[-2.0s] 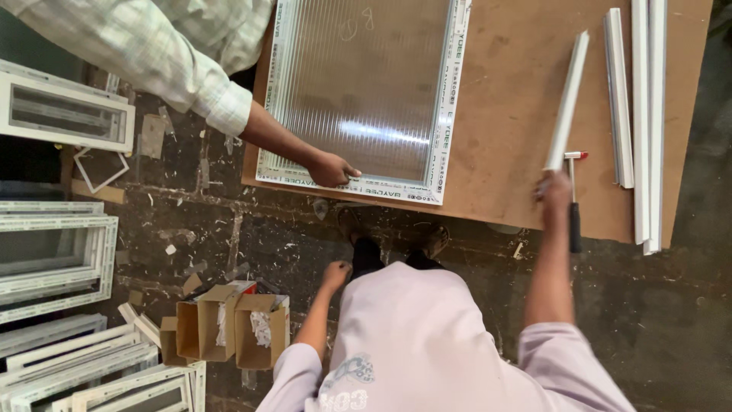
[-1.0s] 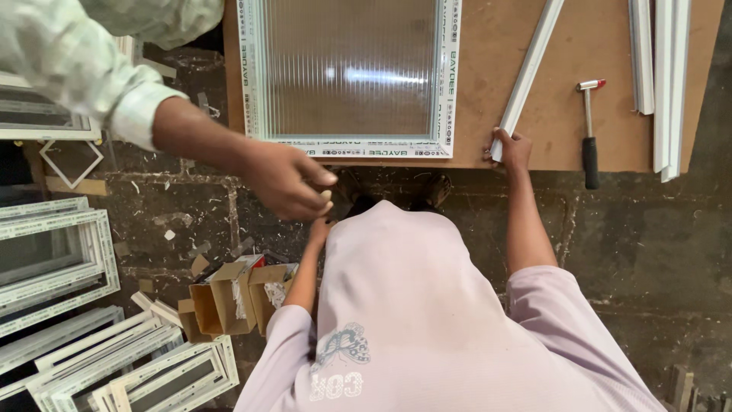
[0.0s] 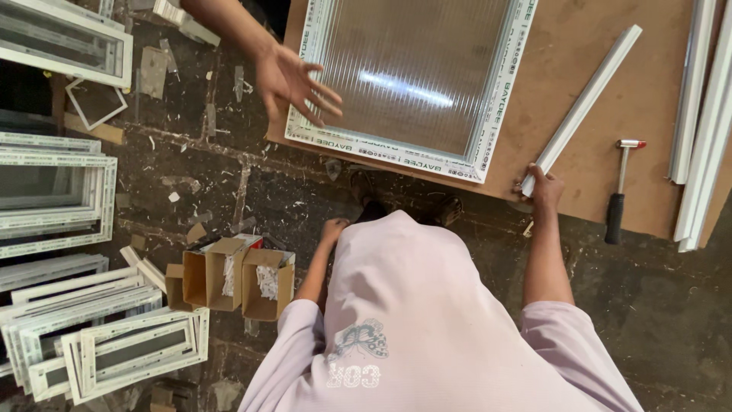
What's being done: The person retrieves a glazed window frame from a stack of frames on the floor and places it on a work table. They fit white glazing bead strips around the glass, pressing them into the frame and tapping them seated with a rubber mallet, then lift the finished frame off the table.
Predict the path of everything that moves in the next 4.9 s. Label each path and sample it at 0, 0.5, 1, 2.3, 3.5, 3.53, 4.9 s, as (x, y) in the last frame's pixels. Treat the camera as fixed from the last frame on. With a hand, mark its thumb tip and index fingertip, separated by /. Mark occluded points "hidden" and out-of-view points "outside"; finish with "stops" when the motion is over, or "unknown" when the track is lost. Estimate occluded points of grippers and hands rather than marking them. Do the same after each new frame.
short white glazing bead: (581, 110) (581, 110) (582, 109) (580, 108) (573, 123) stops
left hand: (356, 212)/(357, 212) (334, 200)/(336, 200) (358, 198)/(364, 197) (415, 185)/(421, 181) (362, 199)/(363, 196) (360, 200)/(360, 197) (355, 210)/(353, 206)
right hand: (529, 159)/(526, 167) (529, 156)/(526, 163) (529, 155)/(524, 163) (535, 138)/(525, 149) (534, 144)/(526, 156) (534, 144)/(526, 156) (541, 145)/(528, 162)

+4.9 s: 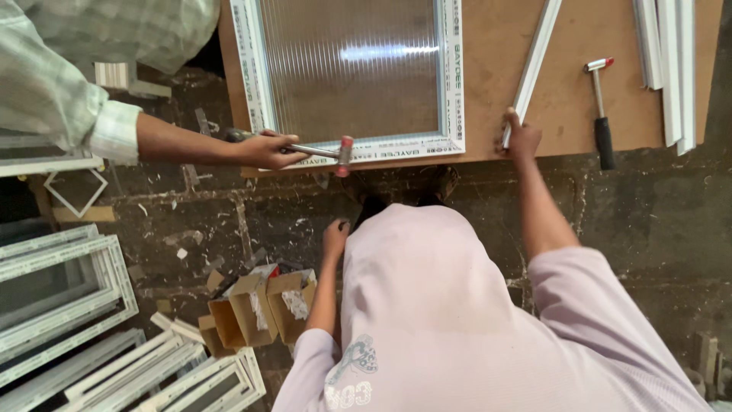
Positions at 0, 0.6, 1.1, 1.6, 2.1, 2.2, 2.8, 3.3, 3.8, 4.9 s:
short white glazing bead: (533, 63) (367, 140) (362, 134) (372, 144) (364, 144) (361, 145) (364, 147) (362, 144) (361, 145) (354, 143)
short white glazing bead: (646, 41) (646, 41) (646, 41) (646, 41) outside outside outside (381, 31) outside hidden
red-tipped mallet with black grip: (600, 114) (600, 114) (600, 114) (600, 114) (600, 114) (600, 114) (600, 114) (600, 114) (596, 114) (494, 177)
left hand: (350, 216)/(348, 213) (342, 142)/(336, 113) (326, 140)/(325, 125) (321, 148)/(326, 134) (325, 148)/(331, 136) (339, 156)/(334, 133) (340, 153)/(335, 133) (346, 159)/(336, 132) (356, 163)/(341, 130) (386, 145)/(376, 136)
right hand: (508, 97)/(501, 117) (420, 167)/(429, 153) (408, 128)/(411, 115) (454, 118)/(457, 105) (642, 54)/(672, 36) (627, 52)/(668, 40) (604, 50)/(630, 56) (400, 97)/(414, 89) (560, 73)/(598, 61) (476, 179)/(480, 161)

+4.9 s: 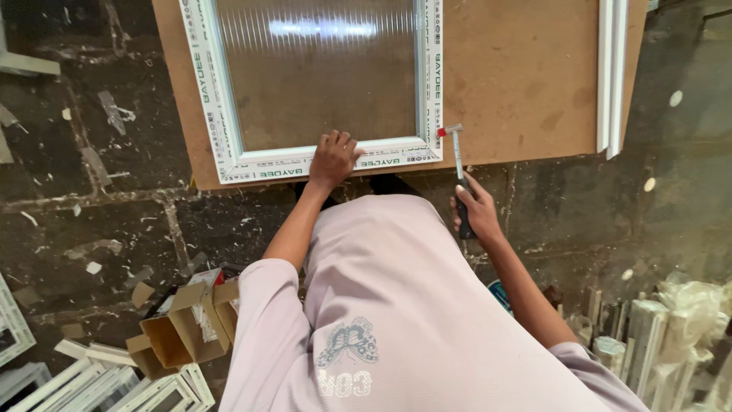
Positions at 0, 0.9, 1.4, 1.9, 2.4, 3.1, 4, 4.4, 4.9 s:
red-tipped mallet with black grip: (461, 180) (455, 178) (453, 179) (453, 160) (451, 156) (467, 147) (391, 149) (392, 105) (339, 133)
left hand: (364, 153)/(353, 143) (365, 148)/(353, 144) (365, 151)/(351, 144) (362, 168)/(355, 143) (360, 166)/(356, 146) (354, 162)/(355, 148) (312, 174)/(296, 146) (238, 184)/(202, 165) (242, 185)/(218, 173)
right hand: (458, 189)/(458, 170) (452, 187)/(451, 168) (453, 187)/(449, 173) (459, 192)/(465, 164) (465, 172)/(468, 147) (486, 178)/(484, 152) (398, 181)/(402, 153) (384, 177)/(391, 141) (344, 195)/(348, 156)

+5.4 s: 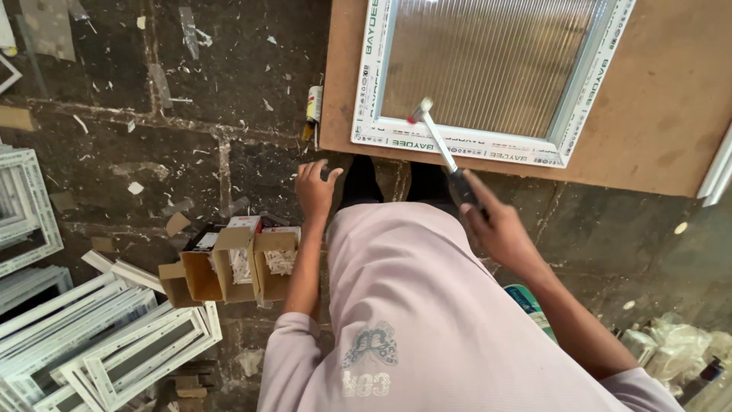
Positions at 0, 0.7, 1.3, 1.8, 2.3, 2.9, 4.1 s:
long white glazing bead: (716, 166) (716, 166) (716, 166) outside outside (670, 15) outside
long white glazing bead: (722, 181) (722, 181) (722, 181) (722, 181) (722, 181) (722, 181) outside
red-tipped mallet with black grip: (448, 160) (570, 189) (612, 127) stops
left hand: (341, 170)/(326, 161) (354, 184)/(347, 184) (475, 183)/(459, 191) (467, 189)/(455, 189) (449, 180)/(440, 180) (431, 164)/(420, 165) (507, 176)/(501, 172)
right hand: (469, 213)/(470, 178) (553, 209)/(552, 212) (642, 139)/(634, 148) (722, 145)/outside (631, 117)/(642, 119) (526, 162)/(525, 159) (661, 144)/(675, 139)

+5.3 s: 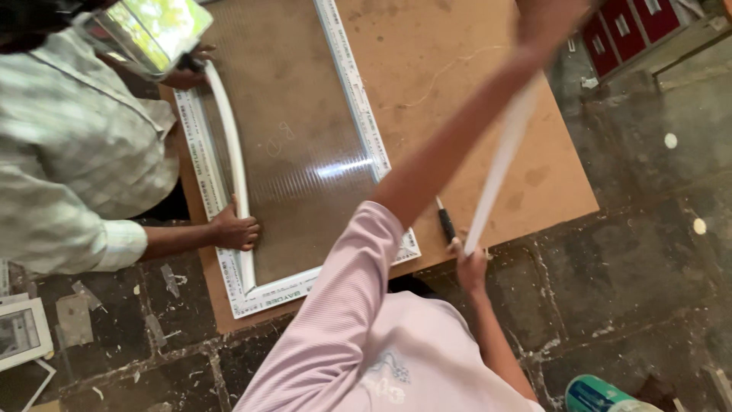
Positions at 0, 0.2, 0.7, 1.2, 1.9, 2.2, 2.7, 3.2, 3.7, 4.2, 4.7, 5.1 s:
long white glazing bead: (511, 126) (452, 110) (365, 120) (339, 100) (347, 86) (347, 94) (342, 101) (333, 108) (339, 111) (337, 99) stops
left hand: outside (442, 37)/(407, 28) (363, 113)/(344, 93) (345, 73)/(325, 59) (351, 84)/(343, 81) (343, 77)/(334, 78) (335, 95)/(331, 96) (318, 94)/(315, 98) (338, 103)/(325, 102) (352, 97)/(340, 98) (352, 95)/(342, 98) (346, 96)/(335, 97)
right hand: (451, 232)/(458, 226) (467, 269)/(466, 267) (399, 287)/(407, 265) (353, 236)/(366, 216) (367, 234)/(376, 216) (368, 257)/(400, 228) (371, 264)/(411, 230) (383, 265)/(414, 241) (381, 269)/(414, 245) (384, 271)/(416, 249) (388, 271)/(414, 248) (384, 269)/(413, 243)

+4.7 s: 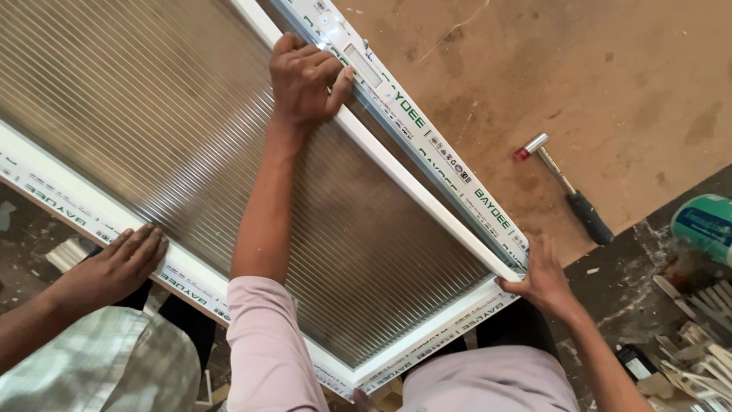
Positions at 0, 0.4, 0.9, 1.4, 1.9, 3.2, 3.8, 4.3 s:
long white glazing bead: (343, 118) (332, 119) (334, 135) (339, 134) (334, 151) (328, 149) (334, 148) (338, 150)
left hand: (352, 67)/(334, 79) (344, 77)/(323, 85) (315, 82)/(298, 90) (395, 148)/(360, 148) (363, 149)/(345, 156) (412, 193)/(389, 190) (414, 192)/(388, 187) (440, 220)/(416, 218)
right hand: (500, 281)/(523, 233) (495, 284)/(523, 234) (496, 285)/(521, 246) (496, 285)/(522, 246) (494, 289)/(522, 248) (498, 287)/(529, 249) (493, 301)/(534, 244) (489, 292)/(530, 239)

